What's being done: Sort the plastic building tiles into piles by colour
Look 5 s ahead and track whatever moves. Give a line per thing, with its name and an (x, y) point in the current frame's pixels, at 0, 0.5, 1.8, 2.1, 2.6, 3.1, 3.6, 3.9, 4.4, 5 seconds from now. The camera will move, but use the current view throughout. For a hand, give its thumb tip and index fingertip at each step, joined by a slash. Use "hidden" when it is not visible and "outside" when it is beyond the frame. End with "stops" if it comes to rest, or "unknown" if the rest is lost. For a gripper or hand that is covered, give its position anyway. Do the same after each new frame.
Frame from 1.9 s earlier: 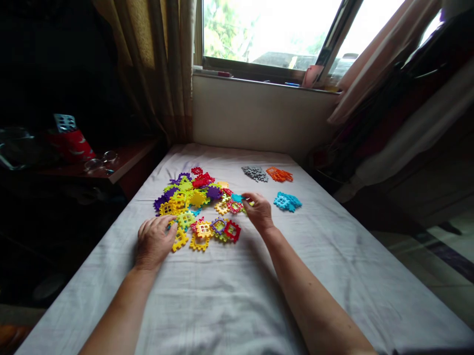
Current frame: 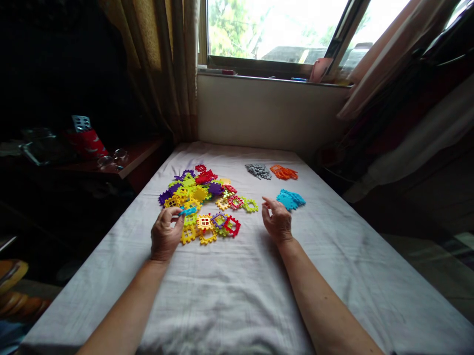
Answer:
blue openwork tile: (189, 211) (226, 216) (297, 203) (296, 202) (296, 202) hidden hidden hidden hidden hidden
blue frame tile: hidden hidden hidden (197, 207) (197, 207) (197, 207) (197, 207) (197, 207) (201, 204) (255, 201)
left hand: (182, 213)/(180, 212) (218, 219)/(221, 218) (213, 234)/(212, 217) (198, 220)/(194, 221) (181, 212)/(181, 214) (178, 212)/(177, 208) (179, 209)/(178, 206) (185, 212)/(183, 212) (200, 207)/(196, 210) (234, 218)/(237, 207)
right hand: (266, 205)/(261, 198) (225, 223)/(223, 211) (295, 207)/(304, 201) (297, 209)/(304, 203) (296, 209)/(301, 203) (296, 210)/(299, 204) (295, 210)/(297, 205) (295, 210)/(296, 205) (286, 204)/(282, 199) (264, 201)/(263, 200)

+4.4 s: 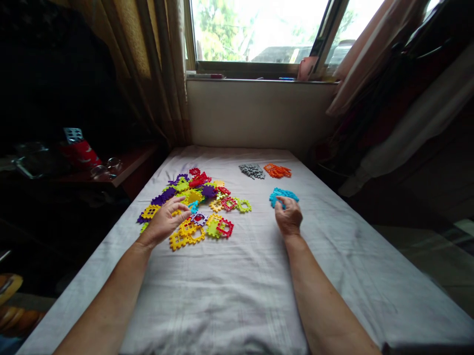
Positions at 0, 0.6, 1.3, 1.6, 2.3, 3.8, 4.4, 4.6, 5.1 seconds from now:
blue frame tile: (193, 207) (247, 202) (283, 195) hidden hidden hidden hidden hidden hidden
blue plastic tile: hidden (193, 211) (193, 211) (193, 211) (195, 209) (283, 192) hidden hidden hidden
left hand: (191, 211)/(188, 214) (226, 220)/(229, 209) (182, 215)/(185, 211) (191, 215)/(191, 212) (191, 214)/(191, 215) (202, 212)/(203, 207) (197, 207)/(198, 203) (198, 203)/(199, 200) (203, 211)/(204, 213)
right hand: (277, 202)/(274, 198) (254, 200)/(254, 199) (291, 194)/(289, 194) (269, 201)/(266, 199) (265, 204)/(261, 202) (290, 189)/(290, 189) (285, 198)/(281, 195) (283, 199)/(278, 196) (275, 198)/(270, 196)

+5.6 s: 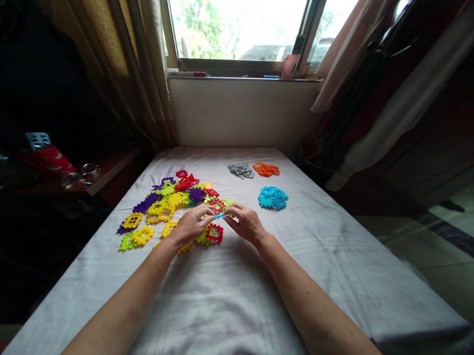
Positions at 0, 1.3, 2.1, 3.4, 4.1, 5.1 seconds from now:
blue window tile: (219, 215) (273, 192) hidden hidden hidden hidden
blue frame tile: hidden (197, 206) (243, 195) (276, 184) hidden hidden
heap of mixed-colour tiles: (173, 209) (173, 209) (173, 209) (178, 209) (178, 212) (183, 221)
left hand: (214, 217)/(215, 220) (191, 210)/(192, 209) (208, 217)/(208, 201) (151, 219)/(150, 209) (143, 209)/(138, 205) (156, 205)/(152, 197)
right hand: (223, 217)/(220, 216) (282, 196)/(280, 194) (249, 200)/(245, 195) (265, 190)/(269, 186) (227, 197)/(229, 188) (160, 188)/(167, 183)

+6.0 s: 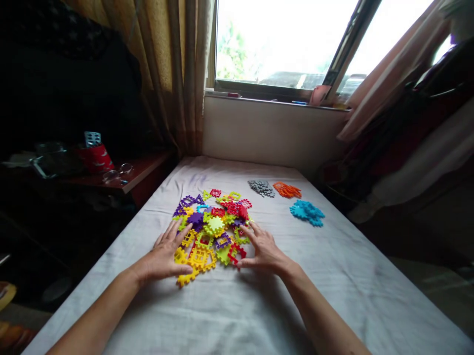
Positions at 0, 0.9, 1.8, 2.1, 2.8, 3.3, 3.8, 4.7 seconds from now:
lime green frame tile: hidden hidden hidden hidden hidden hidden (176, 222) (264, 222)
red frame tile: (237, 254) (235, 234) (223, 251) (223, 251) (223, 251) (223, 251) (205, 239) (196, 234)
heap of mixed-colour tiles: (211, 229) (210, 218) stops
left hand: (189, 267)/(190, 226) (190, 234)/(189, 224) (197, 239)/(197, 238) (198, 242)/(198, 240) (193, 237)/(193, 238) (201, 243)/(198, 228) (176, 225)/(171, 217) (196, 237)/(196, 225)
right hand: (238, 265)/(239, 227) (240, 233)/(237, 229) (233, 239)/(235, 228) (234, 239)/(236, 226) (239, 237)/(242, 225) (235, 246)/(236, 237) (202, 250)/(205, 233) (265, 227)/(263, 222)

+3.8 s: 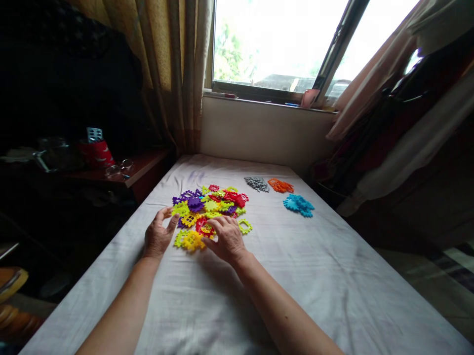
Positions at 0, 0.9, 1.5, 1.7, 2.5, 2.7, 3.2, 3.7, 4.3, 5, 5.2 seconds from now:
lime green frame tile: (244, 227) (244, 227) (242, 224) (252, 215) (269, 220) (269, 220) hidden hidden hidden hidden hidden
lime green frame tile: (180, 210) (259, 211) (270, 221) (270, 221) (270, 221) (270, 221) hidden hidden hidden hidden hidden
solid lime green tile: hidden (214, 227) (214, 227) (214, 227) (214, 228) (214, 228) (258, 217) (271, 222) (273, 222) hidden hidden
lime green window tile: (181, 240) (181, 240) (181, 240) (181, 240) (181, 240) (181, 240) (179, 240) (181, 226) (216, 231) (276, 219) (276, 219)
red frame tile: (205, 228) (197, 222) (197, 222) (197, 222) (197, 222) (197, 222) (197, 222) (197, 222) hidden hidden hidden
yellow window tile: hidden hidden hidden hidden (190, 241) (190, 241) (190, 241) (179, 229) (173, 238) stops
left hand: (178, 215)/(172, 209) (197, 226)/(197, 215) (183, 222)/(184, 215) (184, 222)/(184, 216) (178, 222)/(179, 221) (181, 232)/(179, 228) (178, 248)/(179, 234) (176, 231)/(174, 225) (214, 239)/(212, 222) (206, 232)/(206, 217) (203, 231)/(203, 216)
right hand: (203, 238)/(206, 223) (261, 218)/(258, 214) (237, 231)/(239, 229) (251, 224)/(250, 222) (220, 236)/(217, 230) (217, 233)/(217, 235) (266, 214)/(263, 213) (280, 219)/(279, 217) (230, 233)/(227, 225) (285, 219)/(286, 215) (283, 219)/(284, 217)

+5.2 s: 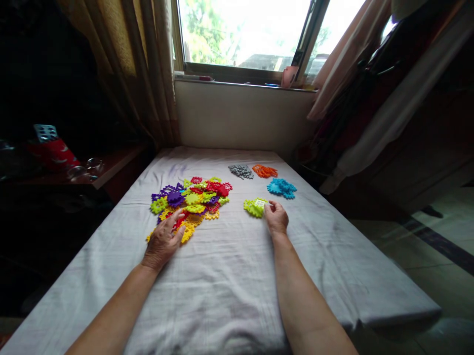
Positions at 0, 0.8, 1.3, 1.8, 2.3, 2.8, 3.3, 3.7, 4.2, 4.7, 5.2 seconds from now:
lime green window tile: (196, 209) (194, 209) (191, 210) (189, 212) (208, 205) (255, 205) (256, 205) (256, 205) hidden hidden hidden
lime green frame tile: hidden hidden hidden hidden hidden hidden (213, 200) (238, 202) (268, 203) (265, 209) (265, 209)
solid lime green tile: hidden hidden hidden hidden hidden hidden hidden (202, 202) (202, 202) (202, 202) (212, 205)
left hand: (183, 227)/(182, 211) (191, 231)/(192, 228) (186, 229)/(188, 226) (185, 229)/(187, 227) (190, 231)/(191, 217) (193, 234)/(193, 225) (189, 231)/(188, 223) (187, 230)/(188, 224) stops
right hand: (266, 205)/(267, 202) (198, 211)/(200, 209) (191, 222)/(196, 220) (187, 219)/(191, 213) (207, 212)/(210, 204) (254, 209)/(258, 203) (213, 202)/(211, 195) (211, 211)/(208, 211) (268, 203)/(268, 203) (215, 207)/(217, 203) (212, 211)/(214, 203)

